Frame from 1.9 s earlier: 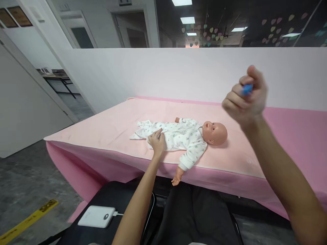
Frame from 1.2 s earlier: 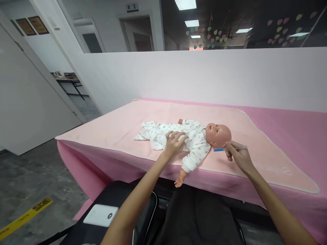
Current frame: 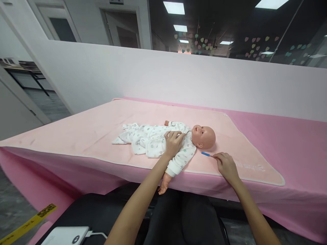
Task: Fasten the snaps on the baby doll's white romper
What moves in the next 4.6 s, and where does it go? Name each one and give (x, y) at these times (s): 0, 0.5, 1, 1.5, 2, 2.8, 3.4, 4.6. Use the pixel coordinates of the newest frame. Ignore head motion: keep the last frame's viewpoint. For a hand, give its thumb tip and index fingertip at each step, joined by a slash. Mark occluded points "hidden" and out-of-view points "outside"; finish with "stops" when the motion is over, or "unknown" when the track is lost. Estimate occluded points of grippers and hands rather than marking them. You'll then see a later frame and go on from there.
left hand: (182, 136)/(185, 135) (180, 134)/(181, 132) (180, 134)/(181, 132) (181, 134)/(181, 133) (171, 139)/(175, 134) (172, 138)/(173, 137) (172, 135)/(173, 135) (174, 136)/(174, 135)
right hand: (218, 158)/(213, 158) (182, 136)/(177, 129) (183, 135)/(181, 128) (184, 134)/(182, 128) (187, 135)/(184, 127) (187, 135)/(182, 130) (180, 135)/(178, 135) (180, 134)/(178, 135)

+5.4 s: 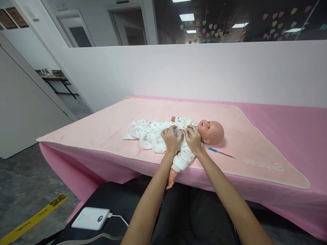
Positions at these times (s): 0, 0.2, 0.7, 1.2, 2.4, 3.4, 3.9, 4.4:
glass thermometer with blue cap: (221, 153) (221, 153) (221, 153) (221, 153) (221, 153) (221, 153) (220, 153) (225, 145)
left hand: (179, 130)/(178, 128) (178, 130)/(177, 128) (168, 131)/(168, 127) (160, 133)/(165, 133) (164, 135)/(166, 133) (159, 135)/(157, 126) (185, 132)/(188, 130) (178, 118)/(177, 123)
right hand: (186, 130)/(183, 131) (186, 130)/(183, 131) (187, 130)/(185, 131) (186, 130)/(184, 131) (186, 130)/(184, 132) (187, 130)/(184, 131) (227, 156)/(226, 153) (236, 150)/(234, 150)

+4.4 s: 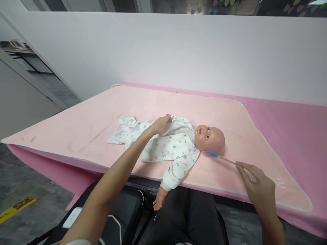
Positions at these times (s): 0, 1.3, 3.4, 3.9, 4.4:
left hand: (172, 120)/(171, 126) (158, 138)/(162, 136) (178, 118)/(174, 121) stops
right hand: (238, 168)/(235, 165) (193, 133)/(191, 136) (222, 127)/(216, 131) unknown

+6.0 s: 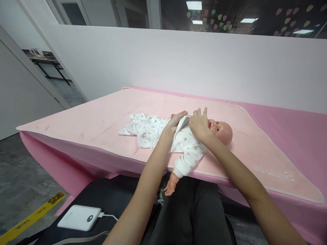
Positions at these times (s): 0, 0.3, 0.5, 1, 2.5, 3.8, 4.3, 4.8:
glass thermometer with blue cap: hidden (217, 105) (223, 92) (215, 93) (232, 163) stops
right hand: (193, 122)/(189, 123) (241, 105)/(231, 112) (263, 89)/(246, 101) (251, 94)/(237, 98) (191, 130)/(189, 127) (193, 130)/(191, 126) (196, 130)/(192, 128) (196, 130)/(192, 130)

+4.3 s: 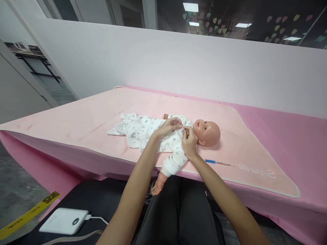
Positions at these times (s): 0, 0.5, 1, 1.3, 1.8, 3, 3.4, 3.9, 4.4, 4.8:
right hand: (185, 130)/(182, 129) (186, 130)/(182, 130) (186, 130)/(183, 130) (186, 131)/(181, 131) (186, 130)/(186, 127) (185, 131)/(186, 127) (184, 132)/(188, 124) (184, 132)/(187, 126) (186, 130)/(185, 127) (186, 129)/(182, 126)

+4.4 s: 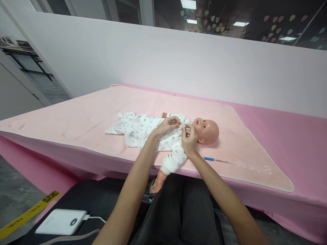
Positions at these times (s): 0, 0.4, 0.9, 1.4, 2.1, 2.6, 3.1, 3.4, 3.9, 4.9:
left hand: (181, 127)/(180, 124) (181, 127)/(179, 124) (180, 127)/(179, 123) (169, 124)/(169, 124) (161, 129)/(165, 127) (165, 131)/(167, 131) (166, 131)/(165, 133) (155, 127)/(155, 134) (166, 133)/(166, 129) (167, 131)/(169, 128)
right hand: (185, 129)/(185, 126) (185, 128)/(182, 124) (184, 131)/(178, 127) (177, 135)/(169, 133) (169, 130)/(168, 131) (169, 131)/(167, 131) (170, 129)/(166, 128) (171, 129)/(166, 127) (171, 129)/(166, 128) (173, 127)/(168, 128)

